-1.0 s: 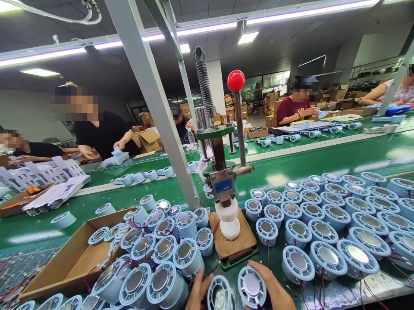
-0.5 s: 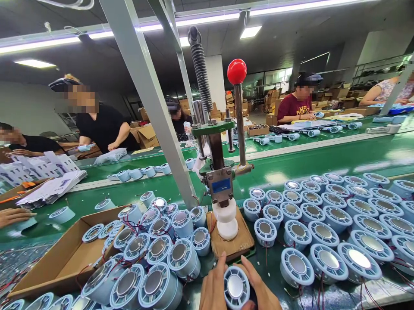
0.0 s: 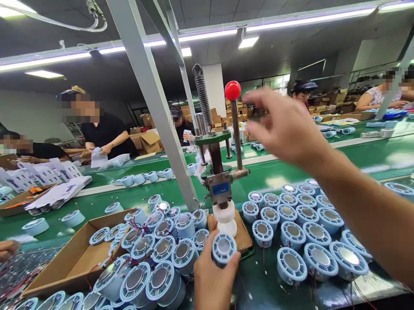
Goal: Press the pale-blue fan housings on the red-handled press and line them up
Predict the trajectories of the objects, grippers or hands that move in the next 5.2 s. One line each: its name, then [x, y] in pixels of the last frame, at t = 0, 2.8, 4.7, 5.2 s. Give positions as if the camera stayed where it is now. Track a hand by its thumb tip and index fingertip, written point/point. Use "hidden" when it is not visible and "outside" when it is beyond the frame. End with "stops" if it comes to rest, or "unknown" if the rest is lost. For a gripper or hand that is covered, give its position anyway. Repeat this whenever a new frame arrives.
pale-blue fan housing: [224, 251] outside hidden hidden
pale-blue fan housing: hidden hidden [254, 293] [242, 279]
right hand: [249, 124]/[241, 103] outside outside/[243, 277] unknown

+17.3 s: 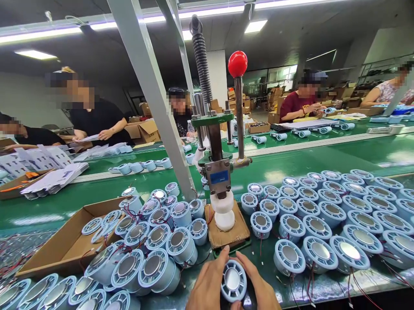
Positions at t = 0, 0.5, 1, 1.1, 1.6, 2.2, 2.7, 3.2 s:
red-knobbed press lever: [239, 105] [239, 105] [239, 105] [239, 105] [238, 113] [239, 111] [235, 116] [230, 122]
pale-blue fan housing: [233, 282] [233, 284] [227, 266] [218, 234] [218, 223] [222, 218] [221, 221] hidden
pale-blue grille ring: [233, 279] [233, 281] [227, 262] [219, 230] [217, 218] hidden hidden hidden
left hand: [227, 298]/[228, 250] [227, 300]/[222, 252] [227, 269]/[218, 239] [223, 242]/[214, 220] [223, 220]/[213, 204] [229, 218]/[224, 203] [229, 225]/[211, 201] unknown
right hand: [241, 297]/[236, 255] [246, 296]/[232, 262] [256, 234]/[234, 200] [250, 106]/[240, 66] [227, 58]/[217, 71] [226, 54]/[217, 65] unknown

